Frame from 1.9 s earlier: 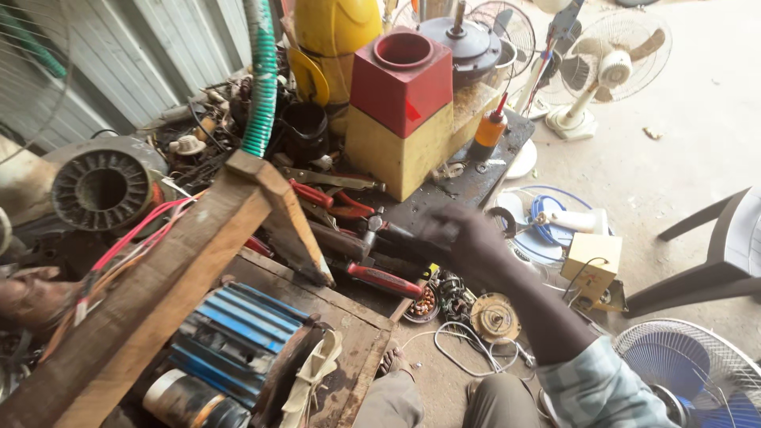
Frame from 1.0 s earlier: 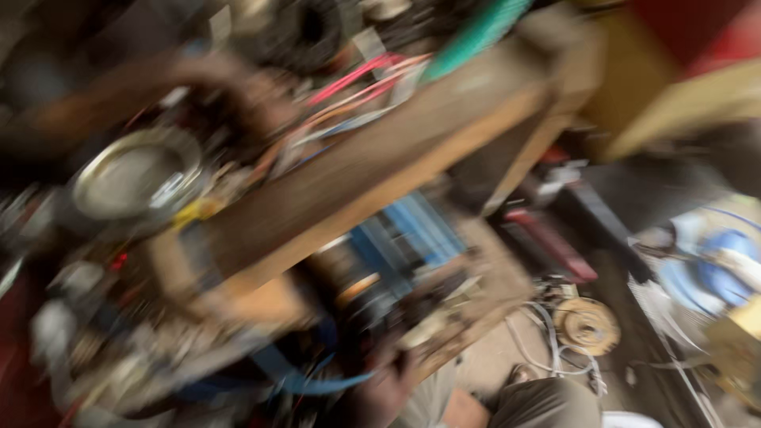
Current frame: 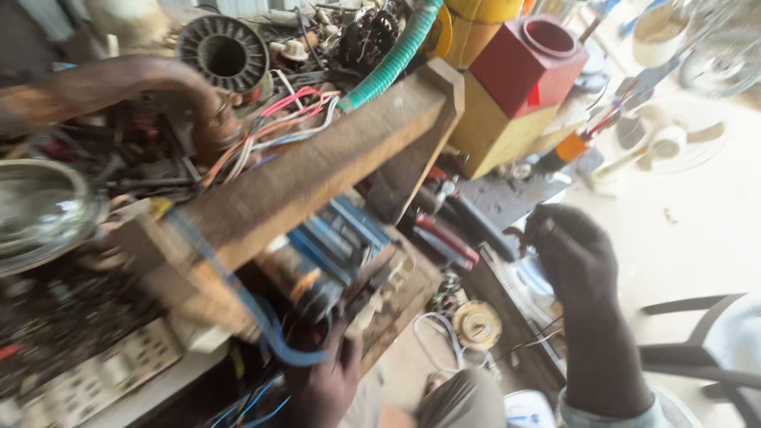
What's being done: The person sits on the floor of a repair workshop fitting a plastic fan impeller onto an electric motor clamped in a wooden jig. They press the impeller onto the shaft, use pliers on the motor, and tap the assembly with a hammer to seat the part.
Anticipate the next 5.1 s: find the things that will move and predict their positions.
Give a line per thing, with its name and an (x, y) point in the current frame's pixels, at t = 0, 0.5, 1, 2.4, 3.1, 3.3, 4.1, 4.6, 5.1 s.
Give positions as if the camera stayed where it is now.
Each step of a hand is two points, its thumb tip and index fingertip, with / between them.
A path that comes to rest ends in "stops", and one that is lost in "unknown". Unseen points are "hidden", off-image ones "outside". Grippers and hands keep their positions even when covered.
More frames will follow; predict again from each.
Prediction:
cream plastic fan impeller: (380, 297) (380, 297) (380, 297) (378, 296) (375, 296) (374, 298) (351, 323) (349, 328) (345, 330)
left hand: (355, 332)/(344, 313) (340, 345)/(330, 332) (417, 420)/(412, 404) (356, 351)/(341, 324) (356, 352)/(340, 326) (357, 352)/(341, 323) (346, 355)/(334, 331) stops
right hand: (547, 221)/(538, 209) (491, 360)/(495, 301) (432, 389)/(431, 359) (390, 318)/(391, 306) (395, 313)/(395, 302) (388, 318)/(386, 303) (374, 318)/(359, 305) (370, 318)/(354, 300) (361, 315)/(351, 307)

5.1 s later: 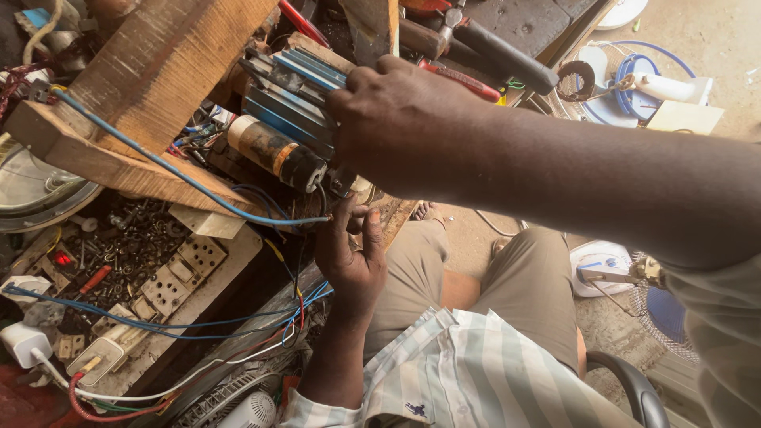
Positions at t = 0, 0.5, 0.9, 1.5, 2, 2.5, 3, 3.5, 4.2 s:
cream plastic fan impeller: (363, 187) (367, 177) (362, 190) (365, 181) (366, 178) (369, 172) (379, 158) (370, 174) (371, 179)
left hand: (376, 214)/(356, 194) (376, 213)/(358, 194) (376, 213)/(355, 192) (368, 212)/(355, 194) (361, 207)/(351, 196) (365, 205)/(354, 191) (367, 199)/(354, 182) (368, 206)/(357, 194) (373, 206)/(360, 192)
right hand: (367, 165)/(358, 161) (380, 155)/(363, 138) (380, 177)/(362, 158) (375, 161)/(344, 161) (366, 166)/(339, 165) (371, 157)/(345, 155) (390, 137)/(374, 134) (370, 159)/(349, 160) (368, 170)/(344, 169)

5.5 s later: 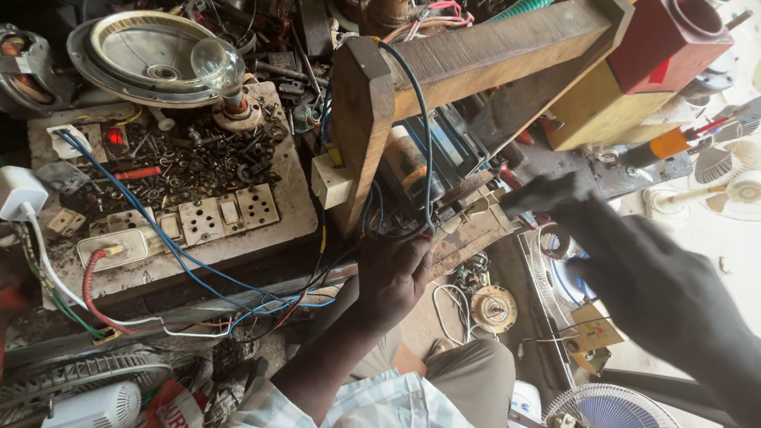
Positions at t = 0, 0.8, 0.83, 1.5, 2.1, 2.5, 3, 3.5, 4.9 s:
black-handled hammer: (589, 224) (545, 229) (539, 230) (547, 235) (563, 239) (553, 228) (543, 246) (549, 237) (640, 211)
right hand: (573, 264)/(579, 196) (538, 269)/(523, 200) (534, 272)/(514, 202) (547, 271)/(526, 212) (558, 282)/(557, 217) (549, 272)/(521, 207) (545, 283)/(532, 222) (543, 275)/(526, 214) (612, 260)/(614, 189)

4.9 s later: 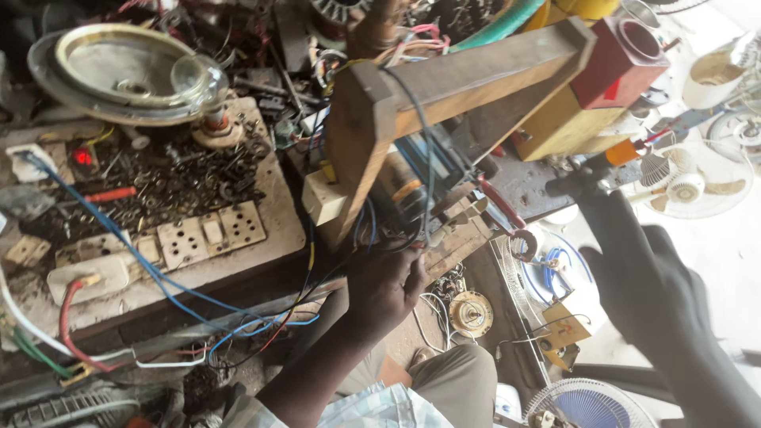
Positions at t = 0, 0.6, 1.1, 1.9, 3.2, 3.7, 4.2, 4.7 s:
cream plastic fan impeller: (458, 220) (448, 216) (452, 225) (429, 226) (422, 235) (430, 230) (421, 226) (420, 224)
black-handled hammer: (608, 215) (528, 179) (538, 183) stops
left hand: (424, 258)/(420, 249) (429, 248)/(412, 230) (429, 244)/(416, 239) (418, 240)/(404, 229) (412, 250)/(406, 237) (410, 256)/(400, 253) (402, 260)/(392, 244) (400, 257)/(388, 239)
right hand: (585, 261)/(583, 196) (526, 185)/(548, 151) (514, 252)/(513, 230) (448, 219)/(431, 210) (449, 235)/(424, 222) (479, 202)/(465, 182) (563, 213)/(561, 201) (518, 212)/(523, 187)

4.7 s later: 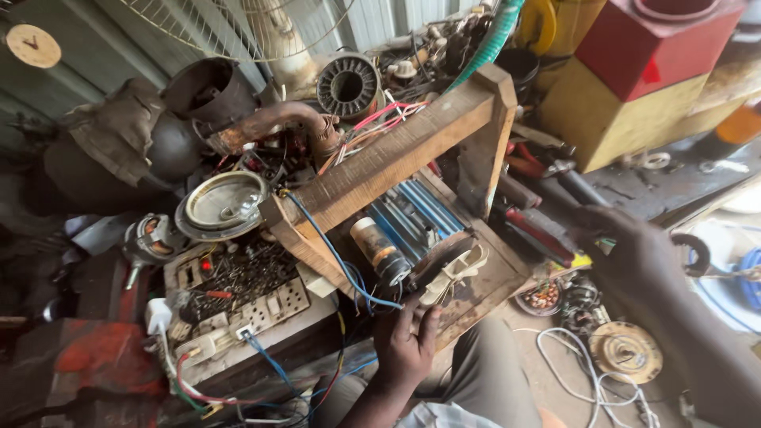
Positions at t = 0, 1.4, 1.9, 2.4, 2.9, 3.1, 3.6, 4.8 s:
cream plastic fan impeller: (453, 275) (450, 268) (459, 264) (446, 274) (450, 279) (451, 276) (457, 280) (472, 263)
left hand: (436, 311)/(422, 295) (433, 310)/(431, 285) (438, 298)/(431, 287) (459, 358)/(459, 334) (434, 394)/(429, 380) (418, 409)/(413, 397) (394, 413)/(389, 404) (391, 417)/(387, 408)
right hand: (582, 239)/(583, 209) (476, 265)/(478, 251) (483, 259)/(478, 258) (452, 293)/(451, 276) (454, 307)/(467, 271) (448, 305)/(450, 268) (454, 314)/(468, 271) (491, 272)/(499, 262)

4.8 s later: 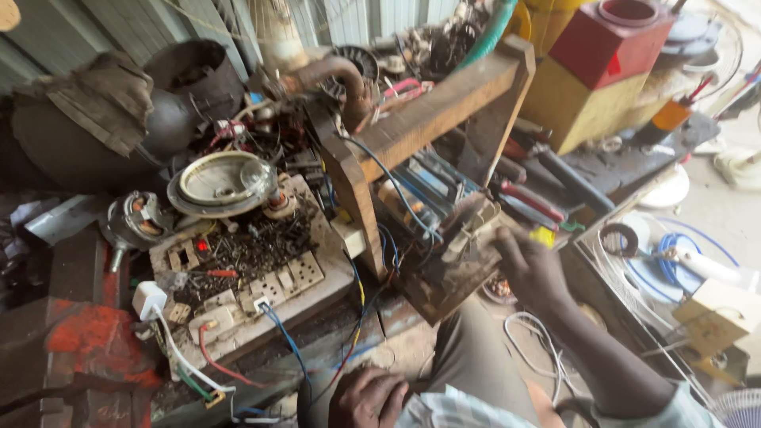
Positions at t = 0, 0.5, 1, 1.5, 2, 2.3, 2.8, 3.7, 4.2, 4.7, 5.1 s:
cream plastic fan impeller: (472, 232) (464, 236) (470, 234) (482, 230) (523, 268) (617, 308) (567, 245) hidden hidden hidden hidden
black-handled hammer: (571, 177) (571, 177) (571, 177) (571, 177) (571, 177) (571, 177) (571, 177) (560, 165) (560, 187) (680, 256) (560, 191)
left hand: (402, 386)/(398, 378) (404, 386)/(399, 376) (396, 391)/(391, 381) (404, 264)/(381, 233) (456, 153)/(411, 77) (467, 155)/(408, 87) (452, 154)/(401, 90) (451, 151)/(398, 95) (457, 142)/(397, 101) (456, 142)/(401, 98) (455, 148)/(402, 98)
right hand: (493, 236)/(494, 230) (442, 265)/(482, 201) (447, 259)/(485, 203) (452, 253)/(487, 203) (504, 275)/(516, 252) (576, 316)/(617, 275) (540, 262)/(596, 212) (538, 176)/(547, 144) (568, 205)/(584, 193) (650, 261)/(637, 248) (559, 214)/(577, 182)

